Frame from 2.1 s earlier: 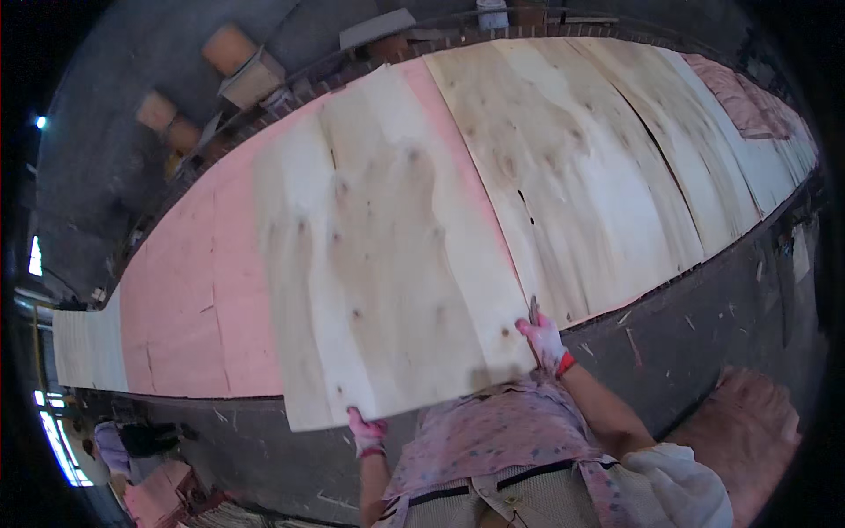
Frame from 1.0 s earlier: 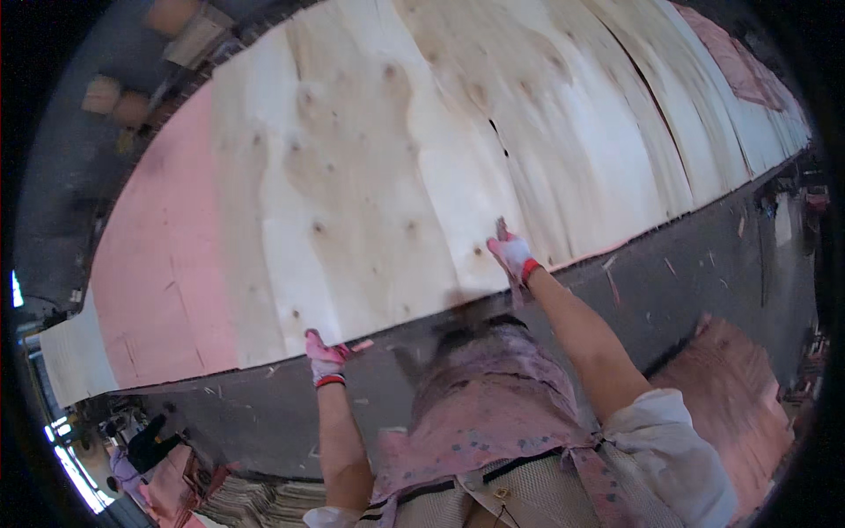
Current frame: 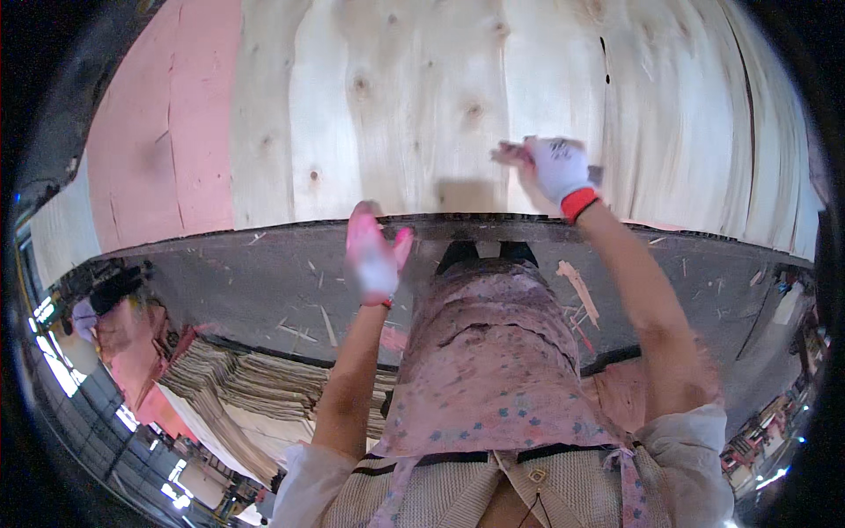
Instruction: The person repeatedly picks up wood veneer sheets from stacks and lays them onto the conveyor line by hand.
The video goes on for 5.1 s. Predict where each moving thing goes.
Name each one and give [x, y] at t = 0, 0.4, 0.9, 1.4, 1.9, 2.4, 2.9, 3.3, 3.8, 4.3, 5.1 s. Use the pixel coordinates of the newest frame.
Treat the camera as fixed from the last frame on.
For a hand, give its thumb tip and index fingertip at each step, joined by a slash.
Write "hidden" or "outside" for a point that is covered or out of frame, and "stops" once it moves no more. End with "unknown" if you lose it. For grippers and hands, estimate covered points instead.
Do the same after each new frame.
pale veneer sheet with tan bands: [416, 73] [415, 86] [416, 85] [408, 82] [449, 5] stops
pink veneer sheet: [621, 389] [621, 389] [621, 389] [621, 389] [621, 389] [621, 389] [621, 389] [621, 389] [652, 491] [678, 489] hidden
slim metal knife: [541, 164] [477, 207] [476, 202] [473, 199] [586, 262] [610, 367] [573, 404] [570, 424] [602, 485] [652, 488] [778, 407]
left hand: [401, 231]/[370, 208] [432, 213]/[419, 184] [426, 207]/[420, 200] [234, 62]/[229, 63] [479, 246]/[483, 234] [617, 309]/[612, 297] [586, 253]/[577, 256] [691, 293]/[684, 289] [678, 399]/[678, 393] [658, 449]/[666, 446] unknown
right hand: [527, 160]/[533, 157] [489, 199]/[483, 181] [488, 198]/[485, 185] [488, 198]/[481, 180] [580, 236]/[581, 221] [607, 366]/[610, 359] [578, 400]/[576, 390] [575, 428]/[572, 427] [604, 487]/[602, 488] [661, 480]/[661, 480] [784, 419]/[787, 416]

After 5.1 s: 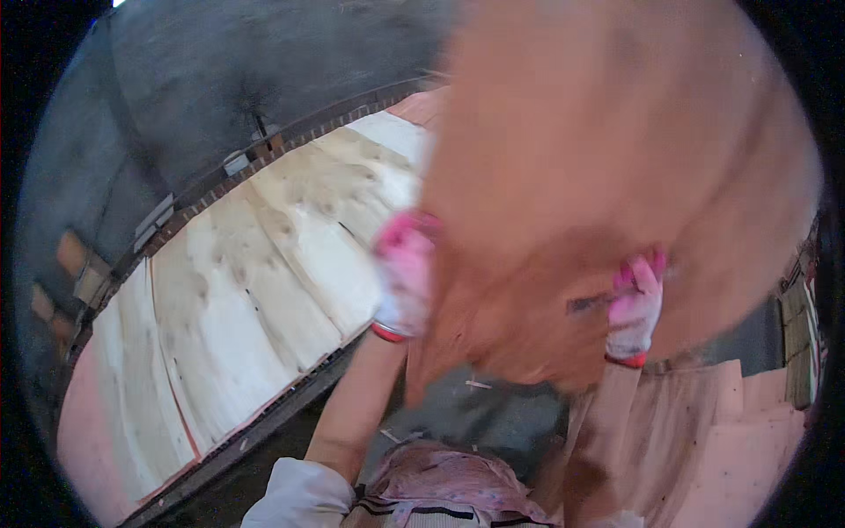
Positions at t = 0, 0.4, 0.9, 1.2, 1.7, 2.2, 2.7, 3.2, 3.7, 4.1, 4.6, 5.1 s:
pink veneer sheet: [607, 185] [373, 139] [357, 138] [354, 174] [358, 154] [351, 157] [315, 170] stops
pink veneer sheet with dark knots: [647, 442] [647, 442] [647, 442] [647, 442] [647, 442] [647, 442] [647, 442] [647, 442] [647, 442] [647, 442] outside outside
slim metal knife: [607, 297] [444, 315] [404, 181] [414, 220] [421, 181] [422, 181] [359, 219] [284, 327] [267, 476] outside hidden hidden
left hand: [382, 233]/[406, 216] [245, 213]/[243, 199] [253, 241]/[257, 241] [277, 265]/[288, 267] [300, 228]/[308, 230] [298, 218]/[305, 218] [326, 229]/[336, 234] [245, 346]/[255, 346] [223, 407]/[225, 392] [237, 501]/[249, 495] outside outside
right hand: [642, 265]/[645, 249] [418, 298]/[404, 304] [400, 164]/[402, 164] [410, 203]/[413, 205] [423, 167]/[421, 169] [418, 171]/[419, 174] [357, 206]/[354, 209] [273, 321]/[277, 328] [225, 454]/[235, 442] outside unknown

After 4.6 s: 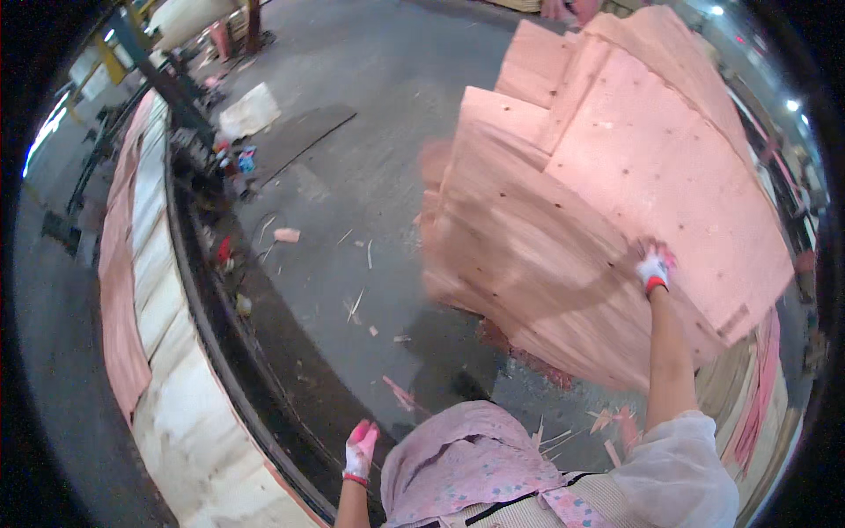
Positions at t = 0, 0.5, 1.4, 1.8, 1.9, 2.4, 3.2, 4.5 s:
pink veneer sheet with dark knots: [548, 257] [505, 257] [148, 280] [104, 393] [103, 427] [163, 512] [188, 487] [196, 479]
slim metal knife: hidden hidden hidden hidden hidden [129, 463] [220, 434] [225, 424]
left hand: [371, 431]/[365, 423] [400, 418]/[390, 413] [241, 417]/[244, 409] [218, 455]/[215, 439] [239, 475]/[233, 461] outside/[250, 524] [277, 518]/[276, 511] [278, 520]/[284, 502]
right hand: [636, 261]/[643, 246] [602, 306]/[609, 298] [212, 118]/[215, 81] [56, 177]/[64, 153] [35, 234]/[34, 221] [127, 472]/[132, 477] [212, 434]/[213, 436] [209, 421]/[213, 419]

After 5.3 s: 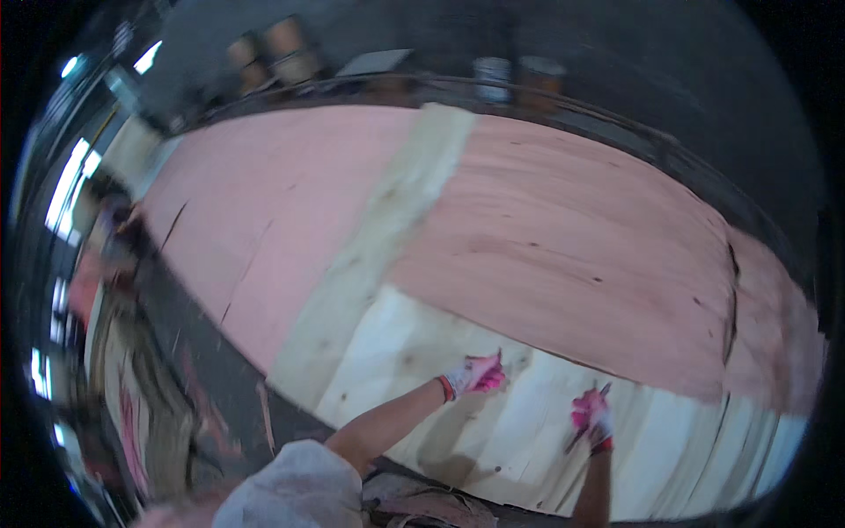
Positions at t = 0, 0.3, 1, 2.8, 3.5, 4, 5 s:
slim metal knife: [588, 418] [480, 456] [366, 444] hidden hidden [161, 272] [115, 288]
left hand: [498, 348]/[507, 371] [383, 435]/[396, 443] [306, 495]/[314, 505] [168, 350]/[171, 349] [140, 340]/[142, 340] [116, 297]/[119, 295] [108, 296]/[113, 297]
right hand: [598, 393]/[591, 397] [472, 430]/[471, 429] [354, 442]/[358, 450] [209, 307]/[211, 311] [155, 279]/[156, 279] [160, 274]/[160, 275] [111, 288]/[114, 290]

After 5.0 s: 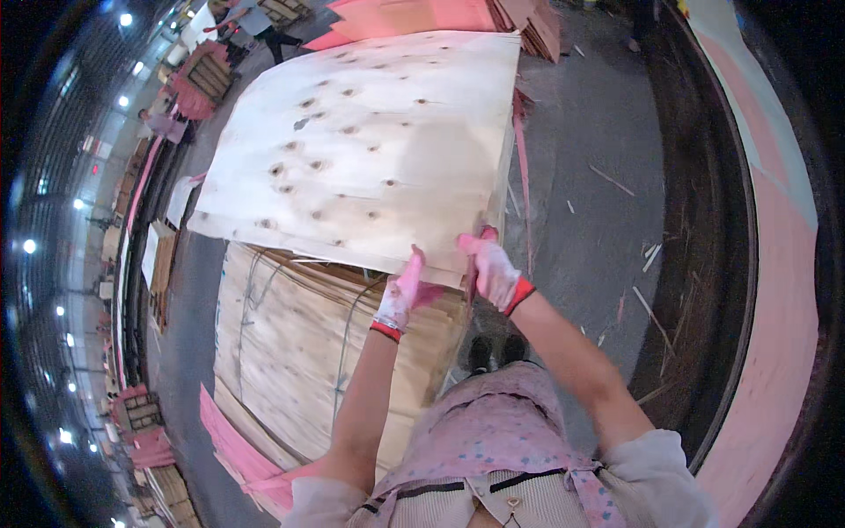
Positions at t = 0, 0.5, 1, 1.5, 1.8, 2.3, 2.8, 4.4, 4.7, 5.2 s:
pale veneer sheet with dark knots: [363, 148] [362, 178] [399, 187] [418, 220] [490, 332] outside outside hidden hidden hidden
slim metal knife: [474, 271] [511, 310] [573, 370] [565, 442] [560, 473] outside outside outside outside outside
left hand: [411, 249]/[428, 260] [317, 316]/[349, 304] [307, 279]/[321, 270] [244, 284]/[233, 259] [266, 388]/[236, 342] outside unknown
right hand: [458, 239]/[459, 234] [494, 315]/[493, 304] [557, 363]/[567, 336] [558, 391]/[582, 376] [554, 473]/[575, 462] outside outside outside outside outside

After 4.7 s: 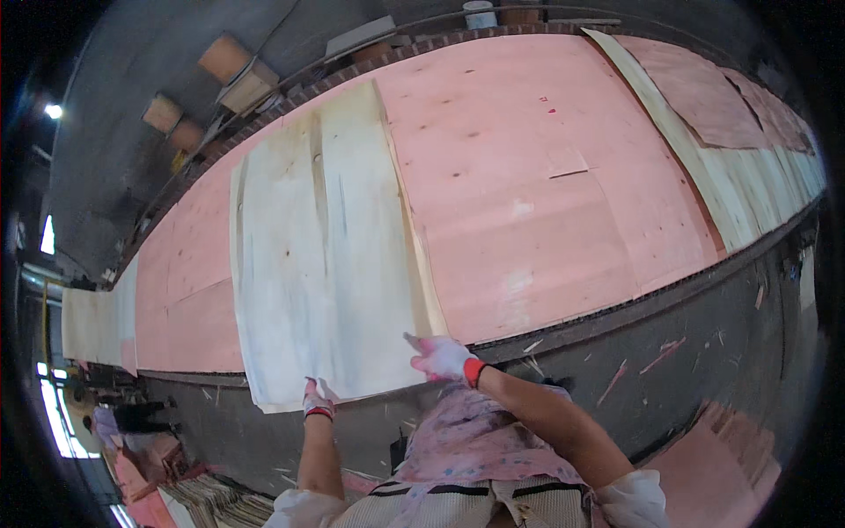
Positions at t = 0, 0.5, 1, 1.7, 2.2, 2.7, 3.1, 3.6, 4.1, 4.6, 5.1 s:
pale veneer sheet with blue-grey streaks: [323, 244] [517, 209] [639, 160] [622, 165] [628, 167] [621, 171] [610, 147] stops
pale veneer sheet with two brown scars: hidden [334, 229] [334, 229] [334, 229] [334, 229] [334, 229] [334, 229] [360, 237] [350, 242] [384, 218] [391, 201]
slim metal knife: [417, 343] [690, 263] [706, 285] [671, 293] [683, 298] [672, 295] [698, 304] [541, 325] [496, 338] [577, 306] [574, 304]
left hand: [308, 378]/[322, 383] [394, 401]/[409, 394] [557, 289]/[564, 293] [557, 299]/[570, 307] [539, 315]/[548, 324] [540, 309]/[557, 318] [517, 331]/[520, 341] [417, 359]/[428, 369] [380, 377]/[400, 384] [380, 365]/[395, 369] [380, 340]/[387, 343]
right hand: [417, 361]/[422, 352] [681, 266]/[670, 249] [714, 269]/[705, 262] [677, 274]/[674, 275] [680, 282]/[680, 278] [674, 275]/[674, 277] [687, 289]/[688, 292] [534, 339]/[532, 335] [499, 352]/[510, 346] [564, 312]/[573, 311] [555, 304]/[560, 299]

